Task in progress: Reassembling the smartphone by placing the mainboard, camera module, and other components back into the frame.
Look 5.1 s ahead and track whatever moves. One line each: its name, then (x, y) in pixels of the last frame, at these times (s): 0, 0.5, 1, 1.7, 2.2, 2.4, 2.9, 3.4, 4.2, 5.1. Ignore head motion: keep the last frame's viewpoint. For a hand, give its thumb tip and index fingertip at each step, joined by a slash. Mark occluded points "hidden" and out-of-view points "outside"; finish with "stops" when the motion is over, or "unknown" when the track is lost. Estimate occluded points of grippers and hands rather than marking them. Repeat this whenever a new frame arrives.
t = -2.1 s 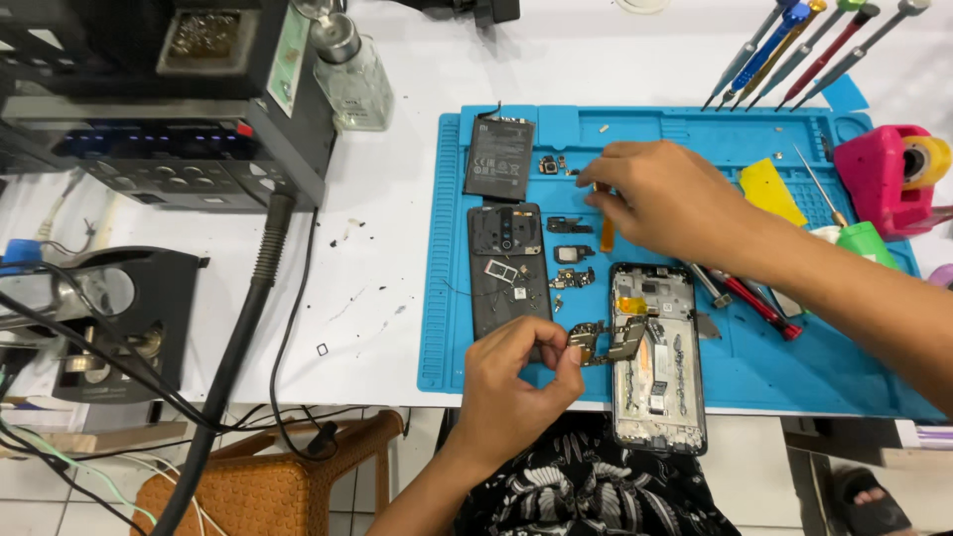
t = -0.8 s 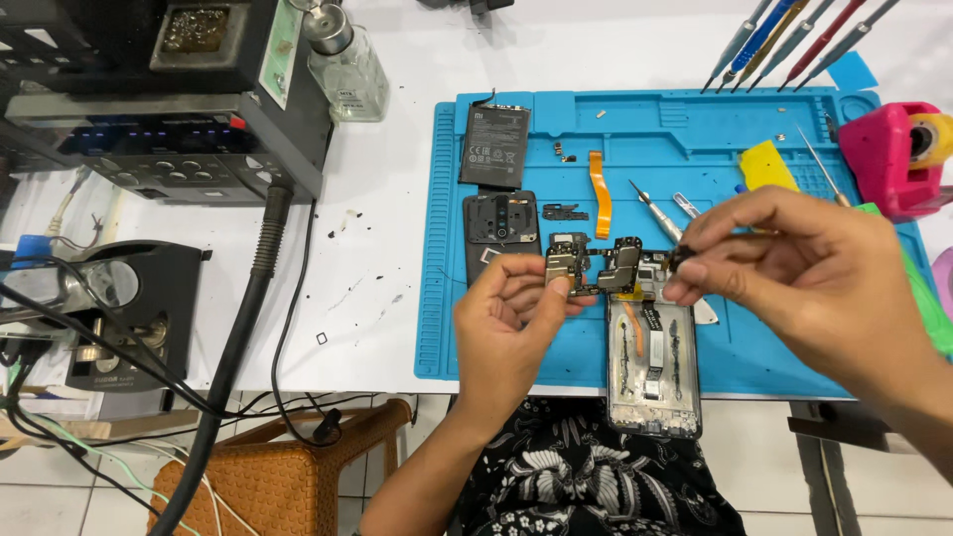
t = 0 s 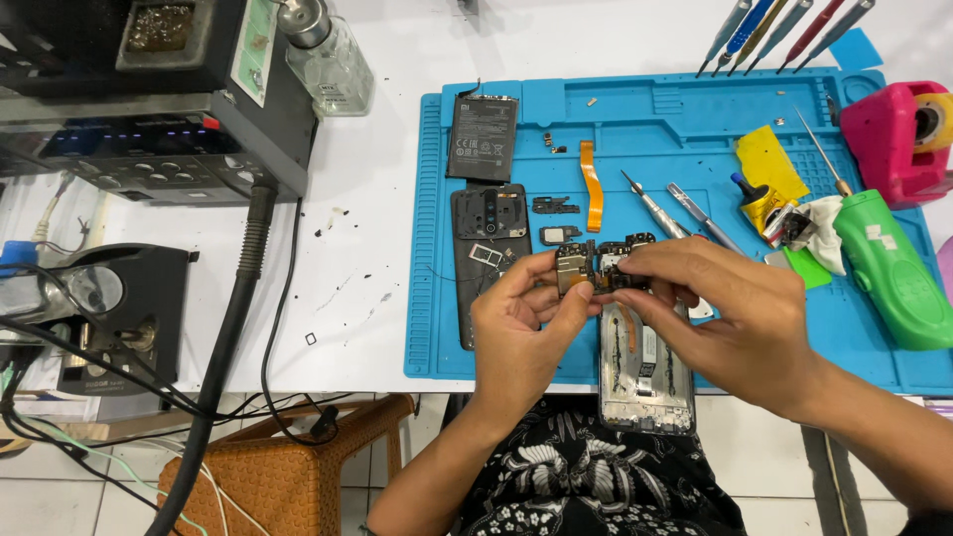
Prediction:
phone mainboard: (602, 266) (603, 268) (604, 274) (613, 282) (617, 282) stops
left hand: (587, 291)/(568, 266) (589, 292)/(590, 267) (601, 303)/(592, 269) (600, 304)/(590, 279) (603, 312)/(601, 285) (604, 311)/(603, 281) (606, 312)/(608, 282) (608, 314)/(598, 286) (606, 315)/(595, 280) (602, 300)/(597, 292)
right hand: (618, 297)/(624, 269) (619, 299)/(623, 268) (620, 299)/(627, 273) (631, 313)/(633, 272) (627, 309)/(628, 295) (626, 309)/(623, 293) (624, 306)/(625, 297) (627, 294)/(636, 297) (627, 292)/(627, 288) (623, 299)/(624, 297)

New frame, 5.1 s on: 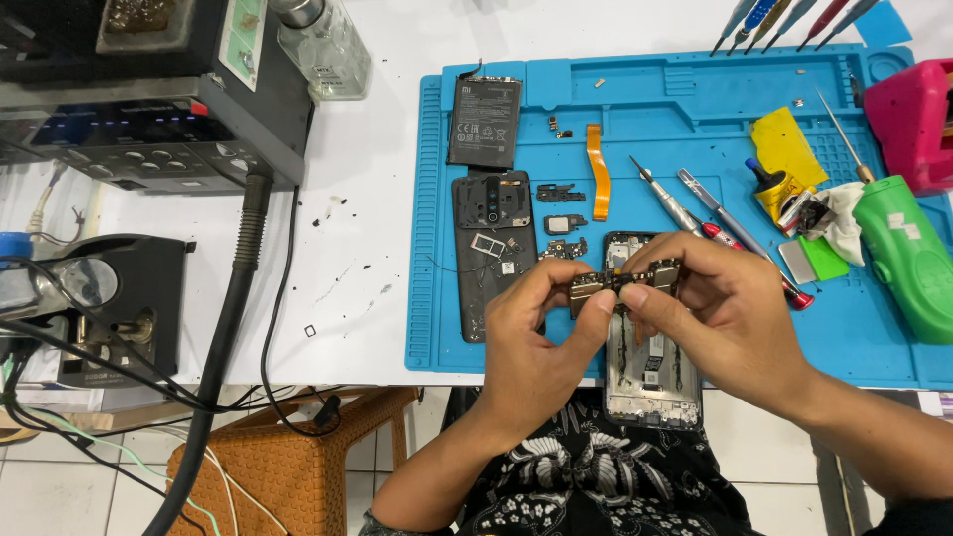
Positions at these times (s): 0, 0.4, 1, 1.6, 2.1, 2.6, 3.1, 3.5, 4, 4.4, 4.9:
phone mainboard: (624, 283) (626, 284) (622, 288) (601, 294) (598, 302) (580, 282) (600, 251) (620, 259) (624, 262) (623, 268) (624, 275)
large square camera module: (619, 281) (622, 285) (619, 290) (600, 294) (595, 302) (577, 282) (597, 252) (620, 260) (626, 261) (620, 265) (619, 273)
small camera module with flex connector: (564, 134) (564, 134) (564, 134) (564, 134) (565, 130) (578, 126) (645, 276) (627, 287) (623, 285) (627, 288) (629, 296)
left hand: (607, 295)/(602, 286) (606, 300)/(597, 290) (602, 290)/(598, 291) (588, 307)/(582, 303) (584, 316)/(576, 308) (566, 302)/(560, 282) (579, 281)/(583, 264) (600, 289)/(597, 281) (619, 301)/(611, 265) (615, 298)/(602, 270) (615, 299)/(604, 277)
right hand: (629, 294)/(630, 291) (633, 298)/(633, 294) (629, 307)/(627, 305) (633, 245)/(623, 230) (574, 135)/(565, 116) (585, 135)/(586, 129) (662, 284)/(659, 270) (647, 291)/(640, 272) (642, 294)/(636, 275) (642, 305)/(648, 271) (643, 303)/(637, 318)

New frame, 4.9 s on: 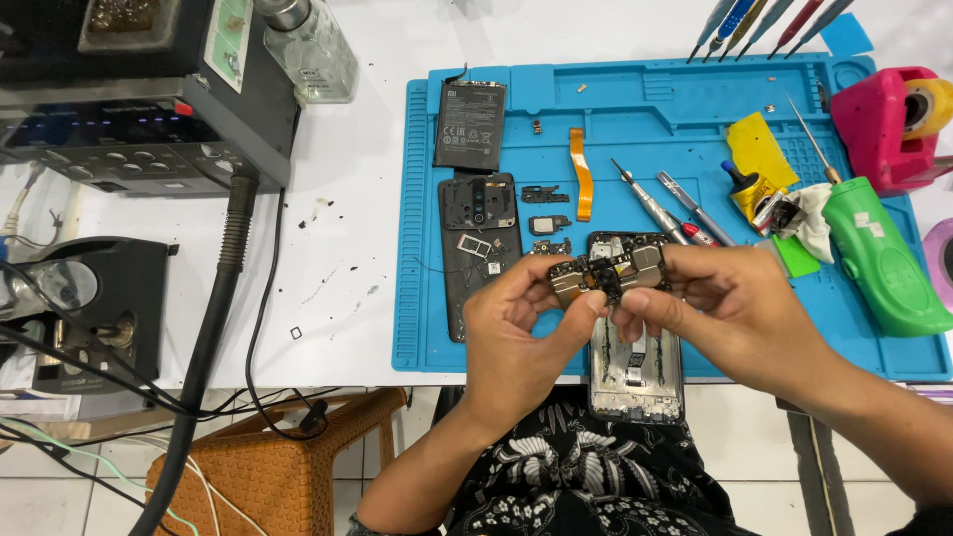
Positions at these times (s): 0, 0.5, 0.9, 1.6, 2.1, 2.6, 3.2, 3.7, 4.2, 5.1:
phone mainboard: (608, 274) (598, 272) (599, 302) (580, 306) (555, 296) (545, 296) (583, 290) (586, 295) (590, 293) (600, 309)
large square camera module: (603, 272) (594, 272) (597, 303) (577, 307) (555, 295) (546, 292) (590, 291) (596, 298) (600, 297) (605, 310)
tiny camera module: (538, 127) (538, 127) (538, 127) (533, 128) (556, 174) (620, 270) (605, 307) (596, 311) hidden hidden
left hand: (599, 297)/(588, 276) (591, 299)/(587, 289) (590, 330)/(567, 343) (570, 336)/(570, 319) (539, 309)/(545, 314) (527, 297)/(539, 308) (589, 319)/(595, 240) (596, 321)/(608, 247) (608, 317)/(613, 253) (602, 329)/(602, 279)
right hand: (626, 301)/(621, 316) (616, 298)/(623, 325) (625, 194)/(613, 194) (559, 124)/(541, 121) (577, 174)/(571, 179) (651, 277)/(643, 252) (630, 313)/(618, 300) (619, 317)/(610, 306) (621, 321)/(612, 309) (637, 345)/(637, 327)

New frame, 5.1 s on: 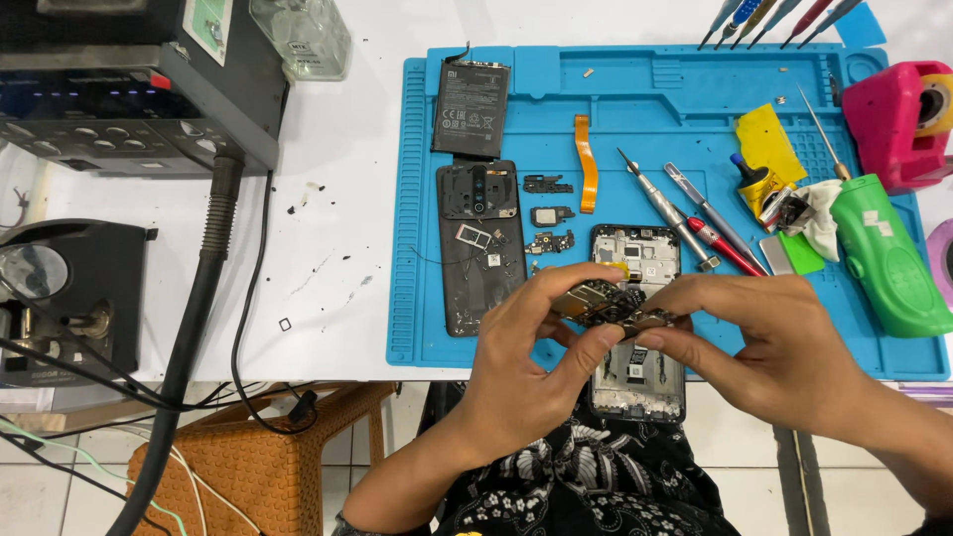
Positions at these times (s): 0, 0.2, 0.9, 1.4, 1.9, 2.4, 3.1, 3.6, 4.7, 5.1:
phone mainboard: (610, 307) (618, 316) (621, 327) (612, 320) (617, 313) (620, 317) (626, 308) (703, 198) (653, 263) (645, 261)
large square camera module: (615, 308) (621, 316) (625, 327) (618, 321) (626, 315) (634, 322) (633, 312) (710, 197) (651, 261) (644, 255)
left hand: (614, 329)/(614, 276) (616, 339)/(616, 284) (619, 350)/(618, 299) (614, 342)/(604, 291) (623, 340)/(605, 280) (633, 347)/(615, 290) (638, 335)/(620, 297) (603, 312)/(604, 278) (641, 345)/(662, 322) (637, 342)/(658, 314)
right hand: (647, 345)/(646, 325) (652, 351)/(651, 328) (658, 362)/(655, 344) (651, 362)/(653, 346) (652, 349)/(666, 340) (662, 328)/(658, 319) (670, 326)/(667, 327) (750, 206)/(746, 207) (678, 257)/(662, 237) (665, 307)/(662, 257)

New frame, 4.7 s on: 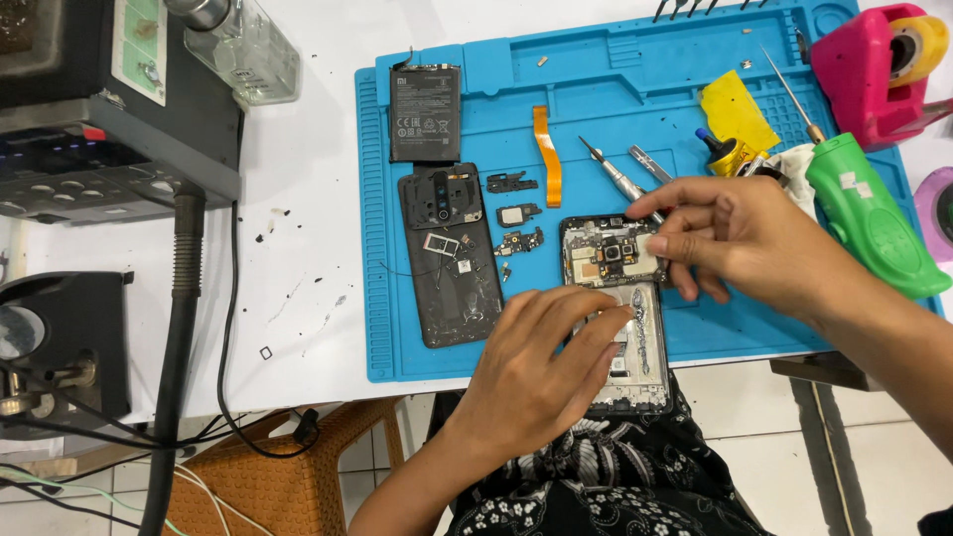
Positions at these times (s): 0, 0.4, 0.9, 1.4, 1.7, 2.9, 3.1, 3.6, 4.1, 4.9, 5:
phone mainboard: (615, 255) (609, 252) (608, 247) (607, 246) (603, 245) (607, 241) (605, 240) (608, 240) (611, 241) (607, 236) (603, 231)
large square camera module: (612, 253) (607, 246) (609, 241) (609, 240) (606, 239) (607, 240) (605, 240) (608, 240) (611, 238) (607, 231) (600, 226)
left hand: (611, 340)/(625, 316) (607, 337)/(622, 309) (609, 337)/(621, 309) (605, 336)/(619, 303) (603, 333)/(617, 303) (610, 312)/(612, 270) (603, 304)/(609, 267) (587, 298)/(608, 266) (571, 304)/(578, 280) (633, 414)/(607, 356) (633, 412)/(606, 356)
right hand: (645, 244)/(628, 224) (639, 295)/(632, 243) (643, 282)/(636, 247) (640, 278)/(639, 248) (636, 277)/(635, 247) (675, 290)/(639, 245) (671, 288)/(637, 245) (679, 286)/(639, 248) (697, 308)/(674, 295) (672, 300)/(652, 282) (668, 300)/(651, 273)

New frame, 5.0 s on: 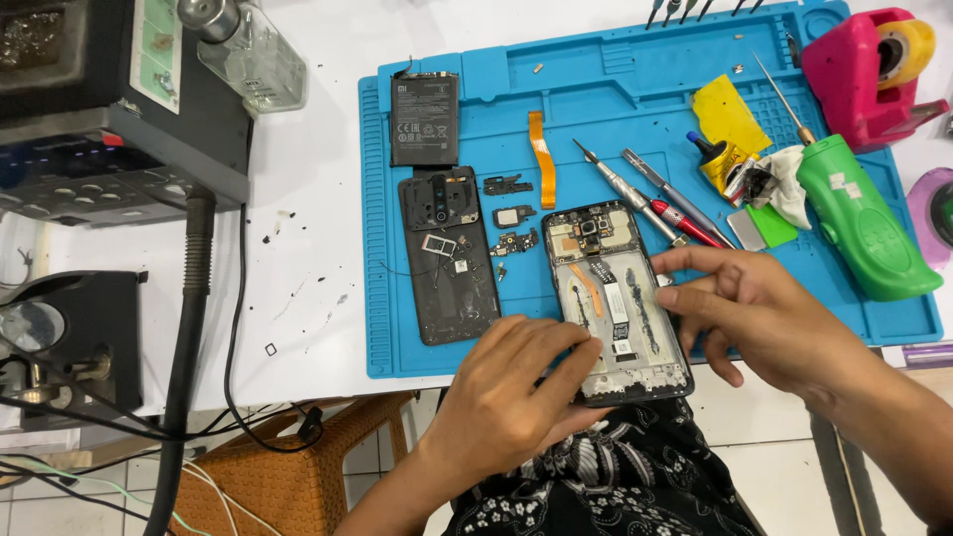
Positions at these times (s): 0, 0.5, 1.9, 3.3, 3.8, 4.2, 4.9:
phone mainboard: (591, 231) (575, 255) (569, 316) (581, 306) (578, 299) (574, 298) (588, 307)
large square camera module: (588, 226) (574, 255) hidden hidden hidden hidden hidden
open phone frame: (616, 304) (591, 326) (582, 359) (590, 366) (595, 370) stops
left hand: (620, 406)/(594, 352) (543, 305)/(536, 253) (572, 315)/(563, 301) (570, 320)/(578, 312) (579, 341)/(571, 347) (577, 342)/(576, 337) (578, 326)/(575, 311)
right hand: (659, 299)/(645, 273) (650, 346)/(647, 306) (611, 332)/(616, 328) (604, 326)/(600, 318) (601, 323)/(597, 312) (598, 321)/(590, 309) (602, 329)/(587, 307)

